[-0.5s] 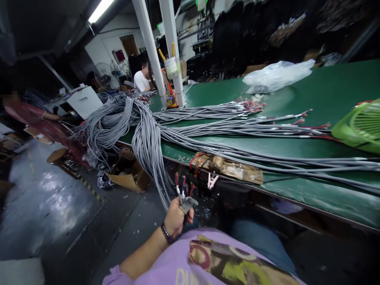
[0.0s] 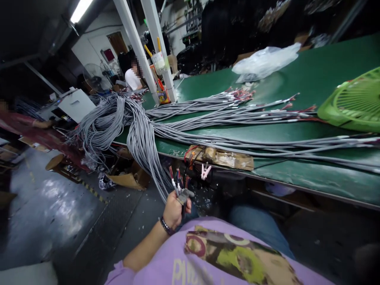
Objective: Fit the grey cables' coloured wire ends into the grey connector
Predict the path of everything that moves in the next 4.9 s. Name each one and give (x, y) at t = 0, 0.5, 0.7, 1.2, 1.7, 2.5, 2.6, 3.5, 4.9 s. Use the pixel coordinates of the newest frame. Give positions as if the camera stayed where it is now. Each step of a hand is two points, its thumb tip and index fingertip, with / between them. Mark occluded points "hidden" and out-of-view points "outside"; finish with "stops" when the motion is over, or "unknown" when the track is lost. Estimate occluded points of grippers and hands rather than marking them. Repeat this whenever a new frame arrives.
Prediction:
bunch of grey cables with coloured wire ends: (180, 196) (183, 197) (188, 198) (176, 192) (187, 197) (183, 193) (182, 193) (184, 194) (189, 188)
left hand: (189, 190)/(191, 196) (190, 189)/(196, 198) (196, 194)/(203, 202) (185, 188)/(189, 193) (198, 191)/(203, 200) (195, 189)/(194, 194) (194, 188)/(193, 194) (195, 190)/(195, 195) (204, 189)/(198, 191)

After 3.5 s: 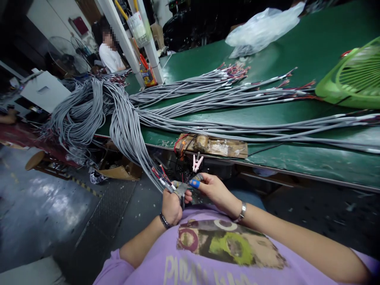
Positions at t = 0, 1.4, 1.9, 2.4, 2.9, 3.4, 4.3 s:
bunch of grey cables with coloured wire ends: (175, 189) (179, 182) stops
left hand: (186, 184)/(186, 188) (195, 183)/(189, 185) (196, 182)/(193, 187) (197, 181)/(195, 186) (195, 183)/(192, 187) (193, 180)/(191, 184) (193, 180)/(191, 184)
right hand: (190, 181)/(195, 185) (204, 153)/(193, 162) (202, 156)/(195, 163) (200, 155)/(194, 162) (200, 156)/(196, 163) (200, 154)/(193, 159) (201, 152)/(193, 160)

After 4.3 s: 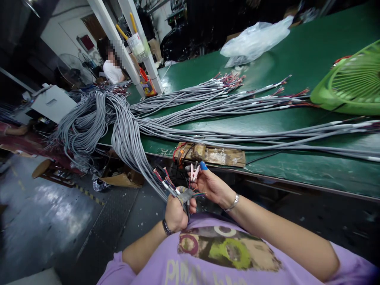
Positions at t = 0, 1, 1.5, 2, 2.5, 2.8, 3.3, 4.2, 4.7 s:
left hand: (190, 190)/(189, 194) (192, 193)/(191, 200) (195, 197)/(193, 202) (187, 192)/(188, 197) (192, 189)/(192, 193) (193, 190)/(192, 194) (191, 193)/(190, 198) (194, 194)/(197, 201) (185, 191)/(188, 199)
right hand: (199, 161)/(191, 169) (189, 190)/(192, 193) (187, 192)/(189, 194) (199, 170)/(195, 178) (199, 164)/(189, 171) (198, 164)/(190, 169) (197, 172)/(192, 182) (195, 194)/(199, 196) (190, 195)/(196, 197)

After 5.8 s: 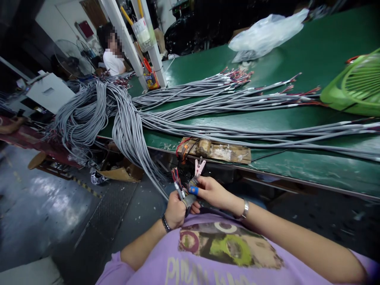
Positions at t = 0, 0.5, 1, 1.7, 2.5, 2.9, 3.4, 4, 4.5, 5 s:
bunch of grey cables with coloured wire ends: (182, 196) (175, 194) (176, 194) (184, 190) stops
left hand: (196, 192)/(196, 200) (188, 189)/(190, 196) (188, 189)/(189, 198) (198, 187)/(197, 192) (197, 186)/(196, 191) (194, 183)/(196, 189) stops
right hand: (188, 189)/(192, 193) (188, 182)/(190, 188) (189, 184)/(191, 187) (207, 163)/(200, 171) (207, 158)/(196, 167) (203, 161)/(196, 165) (205, 158)/(197, 168) (203, 162)/(195, 166) stops

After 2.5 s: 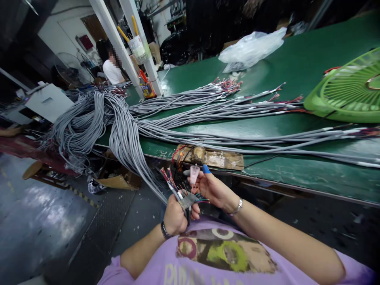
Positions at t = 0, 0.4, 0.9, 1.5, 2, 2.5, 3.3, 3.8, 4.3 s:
left hand: (192, 194)/(192, 198) (190, 191)/(191, 197) (189, 193)/(190, 198) (190, 189)/(192, 195) (191, 191)/(192, 197) (191, 191)/(192, 197) (188, 188)/(190, 193) (189, 190)/(191, 195) (188, 191)/(190, 197)

